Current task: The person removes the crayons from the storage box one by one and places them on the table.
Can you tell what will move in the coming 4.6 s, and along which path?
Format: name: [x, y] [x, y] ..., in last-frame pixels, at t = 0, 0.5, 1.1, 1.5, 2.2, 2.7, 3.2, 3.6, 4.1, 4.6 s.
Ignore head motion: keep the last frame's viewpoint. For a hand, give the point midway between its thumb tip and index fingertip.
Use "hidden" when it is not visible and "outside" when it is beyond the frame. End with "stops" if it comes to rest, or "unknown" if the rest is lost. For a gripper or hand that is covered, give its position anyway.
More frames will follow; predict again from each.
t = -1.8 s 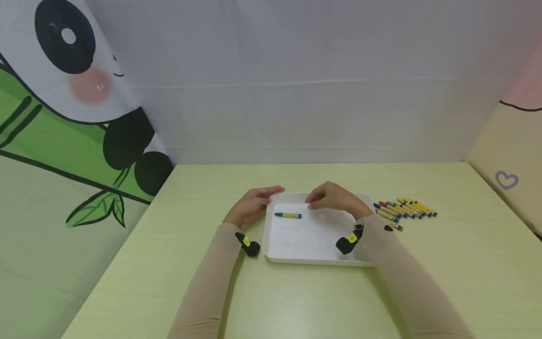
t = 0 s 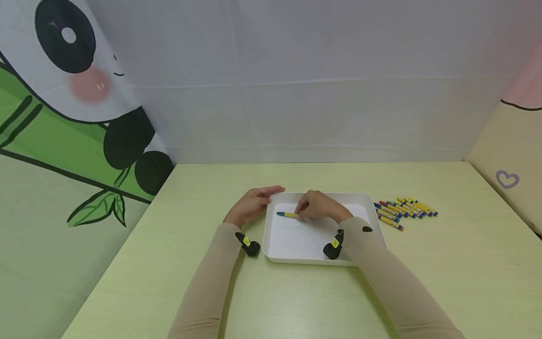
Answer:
teal crayon with yellow wrapper: [290, 215] [294, 210] [306, 202] [319, 200] [349, 202] [365, 207] [378, 209] [387, 216] [389, 227] [391, 232]
right hand: [290, 216] [295, 212] [306, 204] [320, 204] [348, 207] [363, 212] [378, 215] [386, 222] [389, 232] [389, 236]

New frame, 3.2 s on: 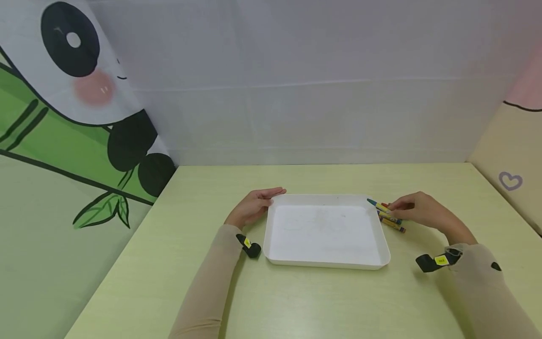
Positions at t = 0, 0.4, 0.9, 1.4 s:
teal crayon with yellow wrapper: [379, 206] [388, 213] [390, 224] [393, 229]
right hand: [379, 213] [387, 219] [390, 229] [391, 233]

